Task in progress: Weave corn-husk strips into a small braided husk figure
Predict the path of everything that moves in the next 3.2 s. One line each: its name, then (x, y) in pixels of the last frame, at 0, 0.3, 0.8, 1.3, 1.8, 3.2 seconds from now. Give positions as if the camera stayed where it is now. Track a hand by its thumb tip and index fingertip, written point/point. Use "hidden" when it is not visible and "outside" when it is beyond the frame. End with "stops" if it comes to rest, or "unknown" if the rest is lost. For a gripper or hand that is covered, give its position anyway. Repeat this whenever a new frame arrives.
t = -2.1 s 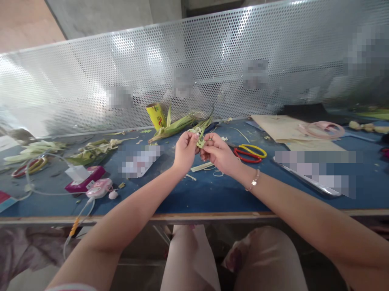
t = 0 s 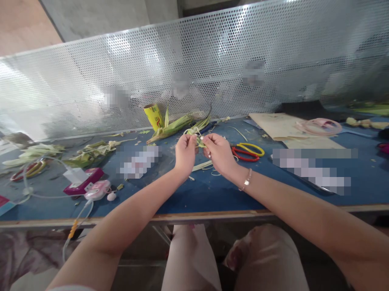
left hand: (196, 133)/(194, 142) (198, 132)/(194, 142) (196, 135)/(195, 143) (199, 135)/(198, 143) (197, 138)/(197, 145) (201, 140)/(198, 145)

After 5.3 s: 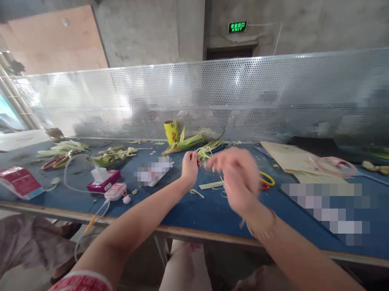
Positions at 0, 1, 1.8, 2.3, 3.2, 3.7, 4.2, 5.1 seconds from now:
small braided corn-husk figure: (201, 157) (212, 159) (210, 159) (213, 160) (216, 159) (217, 160) (212, 154) (211, 155)
left hand: (197, 150)/(196, 157) (212, 157)/(209, 161) (208, 157)/(206, 163) (211, 156)/(209, 161) (216, 163)/(217, 165) (216, 163)/(219, 164) (212, 158)/(214, 157) (207, 153)/(208, 157)
right hand: (215, 152)/(215, 157) (212, 156)/(214, 161) (212, 157)/(214, 162) (215, 153)/(218, 160) (219, 151)/(221, 159) (220, 151)/(221, 159) (213, 159)/(215, 162) (212, 163)/(210, 167)

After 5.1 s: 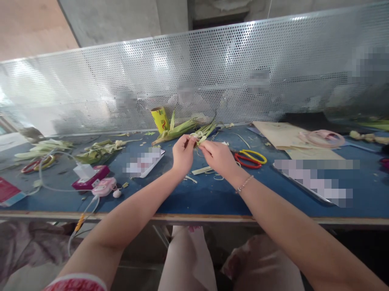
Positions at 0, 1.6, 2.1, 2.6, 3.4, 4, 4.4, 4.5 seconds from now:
small braided corn-husk figure: (199, 139) (198, 139) (198, 138) (198, 138) (204, 146) stops
left hand: (195, 137)/(197, 142) (191, 139)/(194, 138) (192, 141)/(195, 140) (192, 142)/(195, 141) (200, 148)/(204, 150) (196, 148)/(205, 149) (197, 148)/(204, 149) (199, 148)/(203, 144)

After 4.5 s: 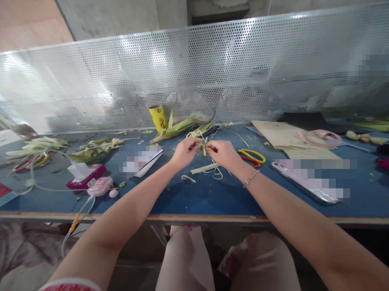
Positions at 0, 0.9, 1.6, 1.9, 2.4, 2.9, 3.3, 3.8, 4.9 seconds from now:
left hand: (197, 147)/(202, 143) (203, 151)/(200, 152) (202, 154)/(201, 156) (201, 152)/(201, 153) (203, 149)/(200, 151) (200, 142)/(199, 149) (199, 141)/(196, 148) (202, 138)/(196, 145) (205, 141)/(197, 147)
right hand: (207, 149)/(206, 152) (207, 150)/(209, 155) (206, 153)/(205, 157) (207, 152)/(204, 154) (204, 150)/(206, 153) (204, 152)/(205, 155) (202, 153)/(207, 157) (204, 153)/(210, 157) (210, 146)/(213, 147)

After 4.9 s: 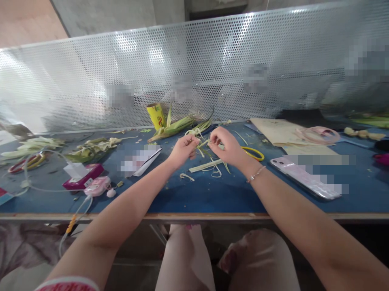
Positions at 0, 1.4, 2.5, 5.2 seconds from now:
small braided corn-husk figure: (202, 144) (202, 144) (202, 146) (212, 145)
right hand: (209, 144)/(211, 145) (205, 146)/(208, 153) (206, 148)/(208, 153) (205, 145)/(211, 152)

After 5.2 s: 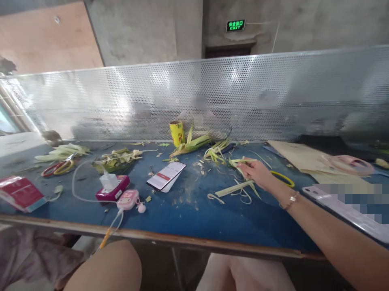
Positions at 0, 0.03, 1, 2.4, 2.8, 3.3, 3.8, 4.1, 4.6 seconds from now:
small braided corn-husk figure: (242, 164) (241, 164) (228, 158) (230, 158) (232, 159) stops
right hand: (236, 164)/(240, 171) (236, 164)/(239, 171) (229, 163)/(227, 164) (230, 164)/(229, 158) (234, 162)/(235, 163) (235, 164)/(239, 171) stops

